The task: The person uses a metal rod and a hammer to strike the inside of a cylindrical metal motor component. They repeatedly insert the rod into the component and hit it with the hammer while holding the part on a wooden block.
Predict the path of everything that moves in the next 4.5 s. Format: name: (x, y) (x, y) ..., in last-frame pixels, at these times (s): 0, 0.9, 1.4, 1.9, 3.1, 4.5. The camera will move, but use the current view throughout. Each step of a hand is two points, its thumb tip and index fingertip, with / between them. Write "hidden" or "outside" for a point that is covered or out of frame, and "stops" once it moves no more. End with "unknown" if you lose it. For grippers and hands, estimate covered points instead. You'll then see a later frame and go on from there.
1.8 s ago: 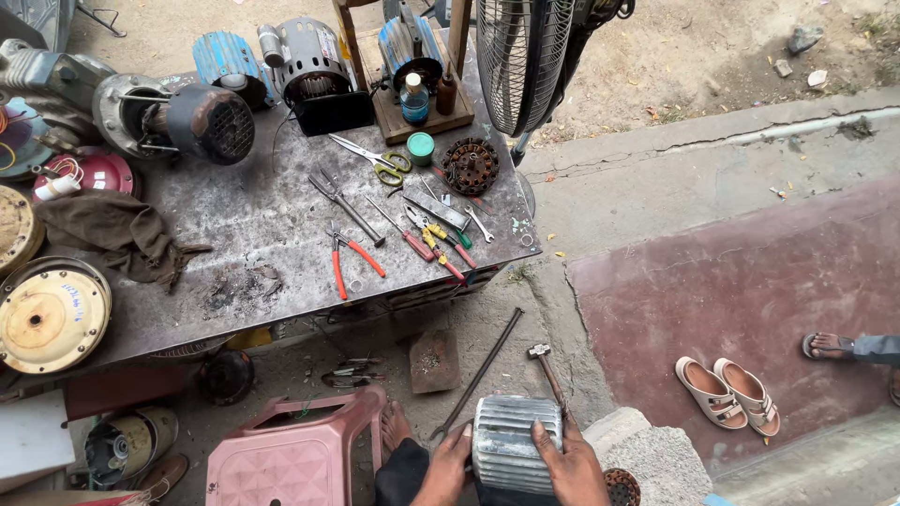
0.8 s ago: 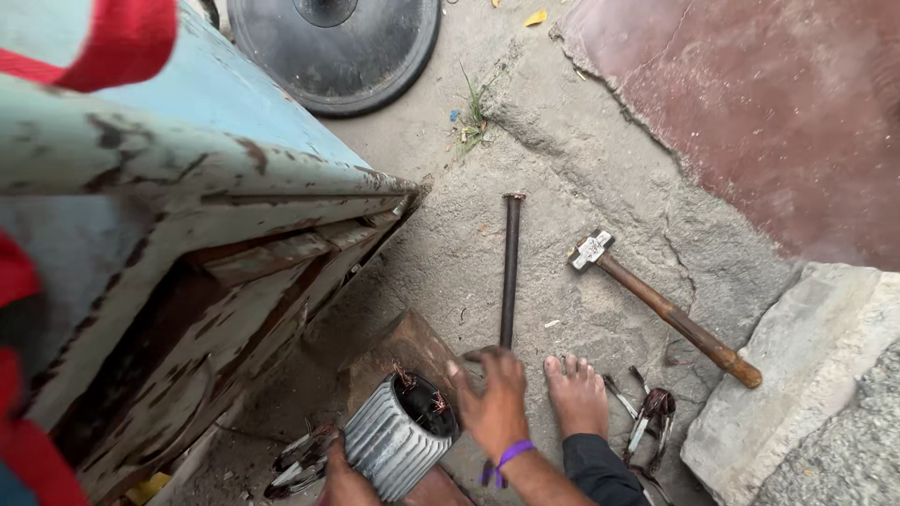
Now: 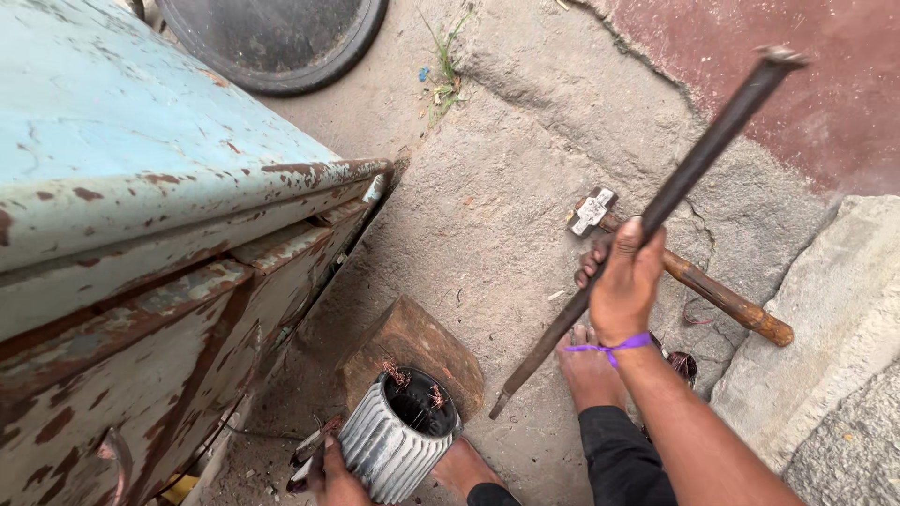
ribbed cylindrical metal motor housing: (398, 436) (411, 413) (406, 412) (408, 415) (400, 443) (398, 444)
long dark metal rod: (647, 225) (521, 242) (521, 242) (521, 242) (577, 235) (617, 288)
left hand: (324, 437)/(341, 433) (387, 409)/(373, 390) (392, 412)/(377, 392) (391, 408)/(376, 391) (342, 459)/(364, 445) (373, 474)/(374, 459)
right hand: (629, 222)/(617, 231) (434, 390)/(457, 393) (420, 383)/(433, 351) (409, 376)/(411, 370) (563, 235)/(568, 225) (669, 250)/(668, 234)

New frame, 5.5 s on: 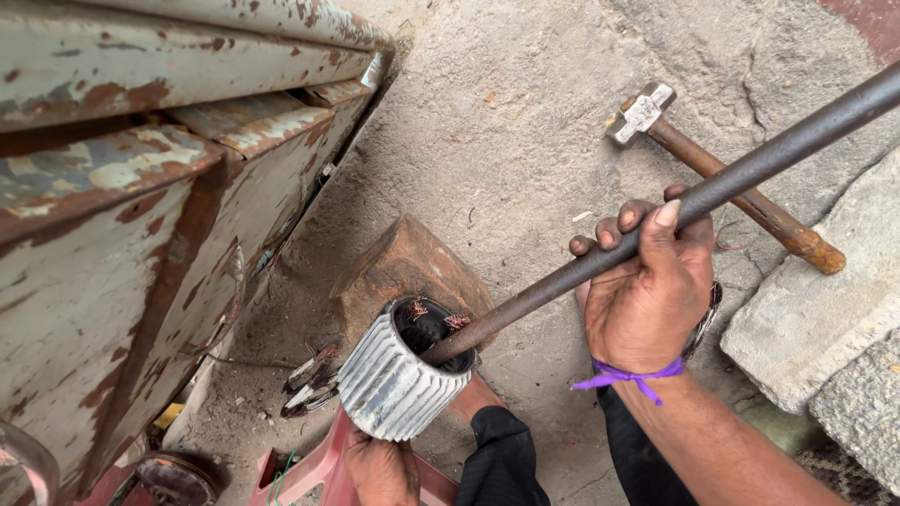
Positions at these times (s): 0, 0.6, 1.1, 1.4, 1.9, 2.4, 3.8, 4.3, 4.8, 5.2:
ribbed cylindrical metal motor housing: (405, 368) (407, 367) (407, 360) (408, 367) (466, 362) stops
long dark metal rod: (661, 222) (640, 190) (574, 173) (550, 190) (562, 176) (575, 199) (600, 170) (586, 172) (561, 187) (562, 188)
wooden-handled hammer: (724, 180) (724, 180) (724, 180) (724, 180) (724, 180) (716, 249) hidden outside outside outside
left hand: (383, 406)/(373, 388) (383, 409)/(369, 389) (354, 440)/(342, 426) (362, 418)/(338, 391) (650, 109)/(598, 128) (667, 175)/(622, 198) (639, 158)/(619, 180) (640, 149)/(609, 177) (625, 154)/(599, 176) (628, 160)/(594, 182)
right hand: (673, 206)/(667, 198) (622, 175)/(612, 201) (559, 154)/(548, 168) (527, 182)/(546, 188) (602, 200)/(647, 147) (652, 239)/(646, 255) (587, 160)/(591, 135) (567, 171)/(572, 133) (567, 175)/(573, 152) (586, 136)/(604, 110)

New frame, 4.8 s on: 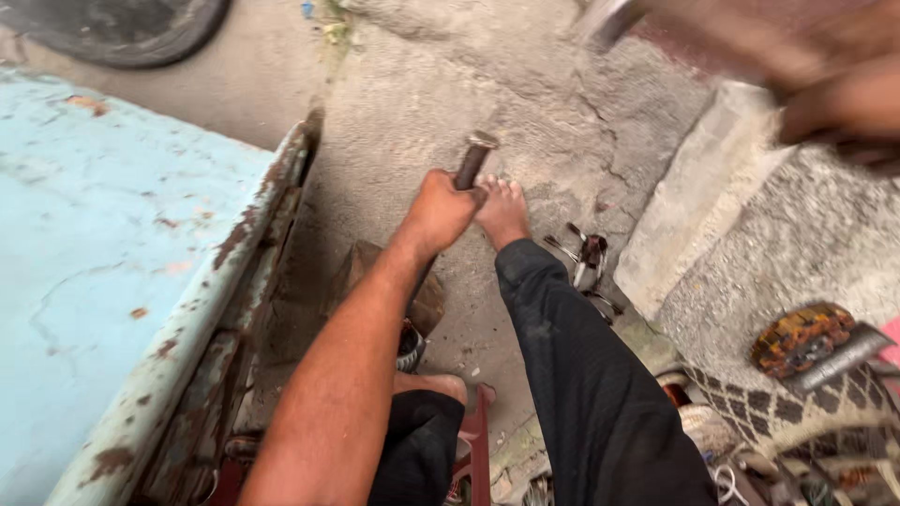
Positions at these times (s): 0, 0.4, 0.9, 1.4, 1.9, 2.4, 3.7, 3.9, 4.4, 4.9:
long dark metal rod: (444, 225) (449, 222) (467, 233) (488, 250) (513, 241) (536, 216) (473, 189) (476, 197) (471, 202) (464, 211)
wooden-handled hammer: (710, 42) (776, 112) (552, 130) (588, 140) (658, 138) (671, 129) (798, 218) (815, 229) (799, 262) (785, 215)
left hand: (487, 187)/(475, 204) (492, 189)/(476, 204) (455, 294)/(437, 237) (411, 366)/(371, 314) (430, 335)/(391, 260) (570, 201)/(550, 219) (504, 173)/(490, 191) (504, 176)/(492, 193) (504, 180)/(491, 187) (501, 186)/(490, 211)
right hand: (463, 191)/(468, 167) (465, 168)/(478, 139) (514, 154)/(524, 124) (536, 181)/(548, 158) (598, 160)/(622, 140) (611, 157)/(627, 129) (456, 173)/(466, 155) (469, 177)/(481, 179) (476, 152)/(486, 160) (474, 177)/(486, 174)

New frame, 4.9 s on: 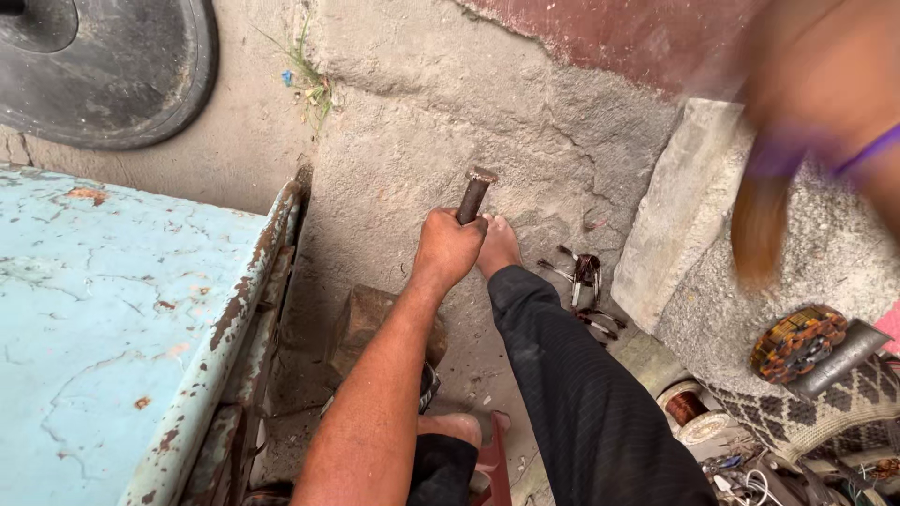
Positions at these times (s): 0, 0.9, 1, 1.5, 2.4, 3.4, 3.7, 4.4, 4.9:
long dark metal rod: (453, 249) (433, 264) (432, 259) (436, 264) (428, 261) (421, 277) (422, 276) (425, 280) (416, 284)
wooden-handled hammer: (759, 225) (788, 110) (792, 96) (794, 75) hidden (695, 13) (694, 141) (559, 158) (529, 188)
left hand: (486, 222)/(478, 246) (460, 234)/(453, 253) (460, 236)/(454, 254) (462, 238)/(455, 254) (456, 230)/(450, 245) (450, 242)/(444, 258) (447, 240)/(443, 257) (453, 246)/(447, 263) (447, 248)/(438, 265)
right hand: (461, 213)/(472, 208) (455, 231)/(444, 210) (460, 230)/(443, 207) (453, 227)/(454, 197) (454, 227)/(446, 209) (444, 228)/(433, 207) (455, 229)/(438, 205) (452, 227)/(441, 210) (455, 226)/(431, 205)

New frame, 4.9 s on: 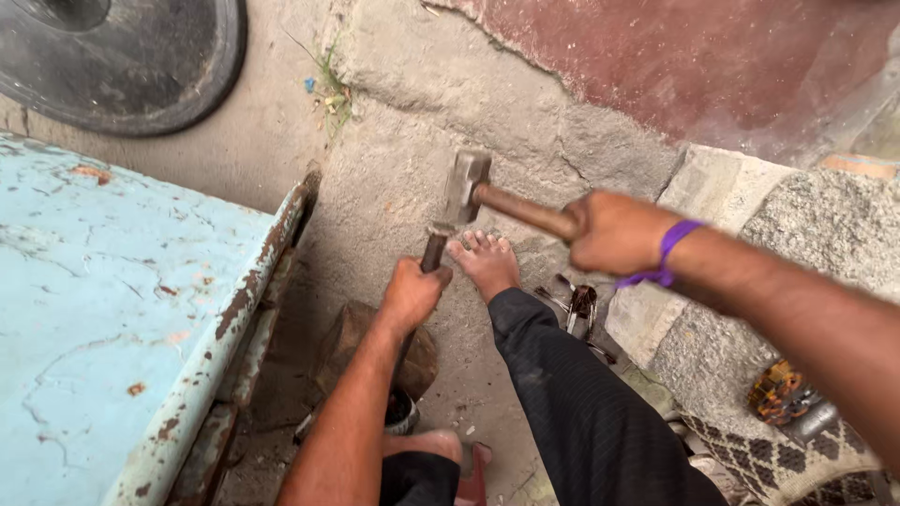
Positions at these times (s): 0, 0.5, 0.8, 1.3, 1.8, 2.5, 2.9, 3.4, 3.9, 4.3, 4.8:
ribbed cylindrical metal motor housing: (399, 413) (399, 413) (399, 413) (399, 413) (399, 413) (399, 413) (399, 413) (399, 413) (399, 413) (399, 413) (376, 431)
long dark metal rod: (418, 298) (406, 300) (407, 306) (414, 303) (410, 301) (404, 306) (400, 303) (396, 305) (399, 301) (388, 305) (415, 248)
wooden-handled hammer: (534, 214) (539, 229) (791, 128) (802, 140) (813, 152) (588, 182) (694, 149) (639, 129) (518, 197) (535, 181) (535, 181)
left hand: (452, 265)/(442, 281) (441, 262)/(430, 281) (445, 262)/(436, 277) (448, 264)/(437, 282) (447, 269)/(436, 286) (441, 273)/(433, 288) (433, 272)/(425, 286) (427, 277)/(419, 292) (432, 288)/(413, 282) (382, 371)/(368, 315) (398, 431)/(316, 364)
right hand: (460, 244)/(437, 222) (450, 242)/(456, 229) (456, 245)/(438, 228) (455, 247)/(439, 232) (458, 244)/(439, 228) (452, 243)/(428, 221) (457, 257)/(431, 230) (437, 245)/(431, 230) (527, 232)/(529, 216) (386, 261)/(412, 256) (433, 149)/(438, 146)

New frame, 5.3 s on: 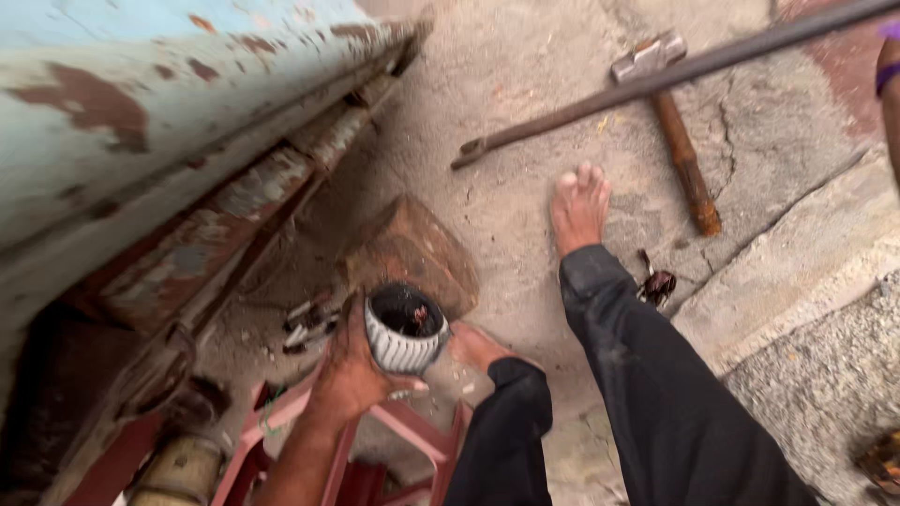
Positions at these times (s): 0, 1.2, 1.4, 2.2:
ribbed cylindrical metal motor housing: (405, 330) (423, 499) outside outside
long dark metal rod: (668, 79) (557, 267) (557, 267) hidden
left hand: (426, 385)/(353, 278) (395, 434)/(424, 398) (369, 433)/(398, 398) outside
right hand: (551, 169)/(555, 142) outside/(435, 425) (396, 382)/(414, 296) outside

